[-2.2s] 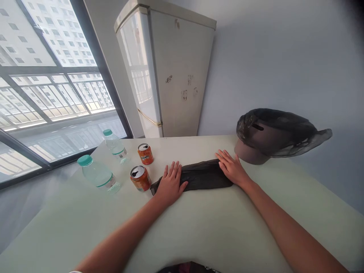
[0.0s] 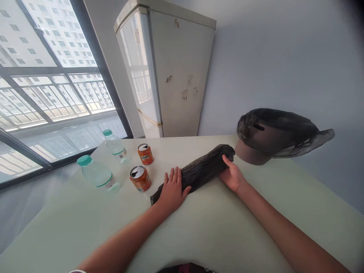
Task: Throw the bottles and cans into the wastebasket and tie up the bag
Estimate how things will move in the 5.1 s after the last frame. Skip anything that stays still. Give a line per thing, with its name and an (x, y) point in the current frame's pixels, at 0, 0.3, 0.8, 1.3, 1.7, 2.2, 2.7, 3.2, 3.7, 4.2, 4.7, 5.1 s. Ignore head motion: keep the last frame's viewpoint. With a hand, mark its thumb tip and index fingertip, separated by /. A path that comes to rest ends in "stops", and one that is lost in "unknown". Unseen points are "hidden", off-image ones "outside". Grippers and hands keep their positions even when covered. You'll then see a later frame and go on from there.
folded black plastic bag: (196, 173) (208, 169) (209, 169) (197, 174) (197, 176) (193, 179) (193, 179) (197, 179) (198, 177) (205, 166) (201, 169) (193, 167)
left hand: (190, 186)/(181, 169) (190, 188)/(181, 170) (190, 188)/(181, 171) (182, 182)/(181, 170) (189, 185)/(188, 168) (186, 188)/(184, 172) (186, 188)/(184, 172) (181, 179)/(178, 168) (176, 173)/(175, 166) (181, 171)/(176, 163) (180, 172)/(176, 162) (178, 172)/(175, 161)
right hand: (223, 156)/(211, 157) (231, 153)/(224, 153) (222, 161)/(224, 158) (211, 179)/(200, 164) (197, 195)/(187, 174) (201, 184)/(194, 169) (200, 184)/(194, 170) (211, 168)/(215, 169) (213, 166)/(213, 159) (222, 158)/(225, 146) (221, 160)/(221, 150) (211, 169)/(210, 157)

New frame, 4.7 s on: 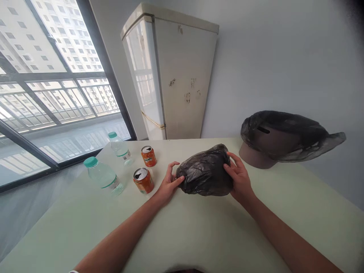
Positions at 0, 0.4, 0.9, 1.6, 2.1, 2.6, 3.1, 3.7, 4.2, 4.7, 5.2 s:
folded black plastic bag: (205, 172) (197, 170) (195, 171) (196, 175) (186, 185) (196, 182) (198, 177) (199, 195) (195, 201) (204, 189) (201, 189)
left hand: (183, 175)/(179, 164) (181, 175)/(178, 164) (176, 174)/(179, 171) (175, 175)/(176, 168) (198, 194)/(195, 177) (192, 190)/(189, 175) (194, 192)/(191, 186) (201, 194)/(202, 198) (195, 191)/(200, 189) (203, 208)/(204, 196) (196, 190)/(202, 186)
right hand: (225, 164)/(225, 153) (215, 172)/(213, 160) (218, 172)/(213, 169) (213, 171)/(214, 169) (200, 184)/(201, 183) (211, 179)/(213, 177) (207, 172)/(205, 168) (202, 182)/(200, 181) (210, 187)/(196, 181) (205, 175)/(207, 177) (202, 184)/(204, 167)

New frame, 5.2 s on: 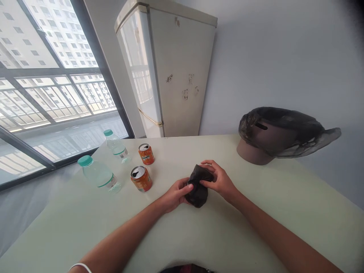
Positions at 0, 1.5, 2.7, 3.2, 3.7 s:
folded black plastic bag: (198, 186) (194, 176) (257, 187) (283, 197) (314, 209)
left hand: (194, 187)/(200, 183) (191, 181)/(190, 174) (192, 183)/(187, 177) (191, 181)/(188, 180) (194, 190)/(183, 204)
right hand: (200, 181)/(202, 164) (199, 181)/(197, 173) (262, 176)/(257, 170) unknown

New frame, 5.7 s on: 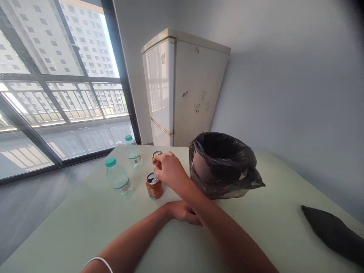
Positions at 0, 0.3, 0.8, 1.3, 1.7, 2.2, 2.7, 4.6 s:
clear bottle with teal cap: (119, 179) (119, 179) (124, 163) (250, 131) (216, 149) (212, 156) stops
clear bottle with teal cap: (133, 152) (133, 152) (133, 152) (133, 152) (133, 152) (133, 152) (133, 152) (260, 128)
right hand: (156, 166)/(151, 164) (102, 179)/(109, 153) (135, 159)/(129, 145) (261, 125)/(267, 118) (221, 141)/(221, 139) (217, 149)/(213, 149) (221, 146)/(216, 148) (282, 126)/(285, 107)

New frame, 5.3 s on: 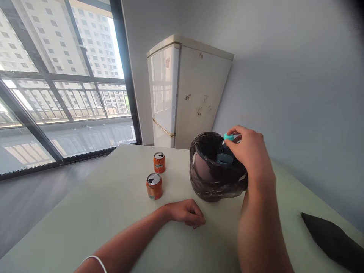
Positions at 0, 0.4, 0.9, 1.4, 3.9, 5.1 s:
clear bottle with teal cap: (225, 152) (223, 155) (218, 154) (208, 153) stops
orange soda can: (154, 187) (154, 187) (154, 187) (154, 187) (170, 146) (207, 147)
right hand: (230, 141)/(227, 137) (227, 142)/(224, 142) (225, 146)/(218, 142) (225, 147)/(217, 141) (181, 157)/(183, 162) (203, 143)/(201, 148)

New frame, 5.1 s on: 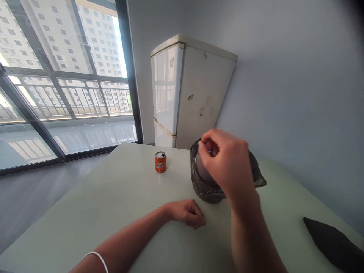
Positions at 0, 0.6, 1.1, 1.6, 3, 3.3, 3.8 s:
brown wastebasket: (215, 173) (215, 173) (215, 173) (215, 173) (215, 173) (208, 168) (200, 171)
black bin liner bag: (222, 171) (222, 171) (222, 171) (222, 171) (226, 165) (212, 161) (205, 156)
orange soda can: (210, 147) (236, 163) (236, 163) (236, 163) (236, 163) (236, 163) hidden
orange soda can: (161, 162) (161, 162) (159, 166) (167, 154) (219, 154) stops
left hand: (206, 225)/(193, 227) (204, 223)/(192, 223) (199, 224)/(193, 224) (207, 223)/(191, 225) (198, 189)/(193, 201) (176, 166)/(185, 174) (172, 131)/(169, 137)
right hand: (206, 143)/(204, 148) (165, 167)/(162, 160) (167, 167)/(164, 167) (187, 150)/(181, 154) (237, 148)/(239, 153) (229, 141)/(230, 151) (224, 145)/(230, 153)

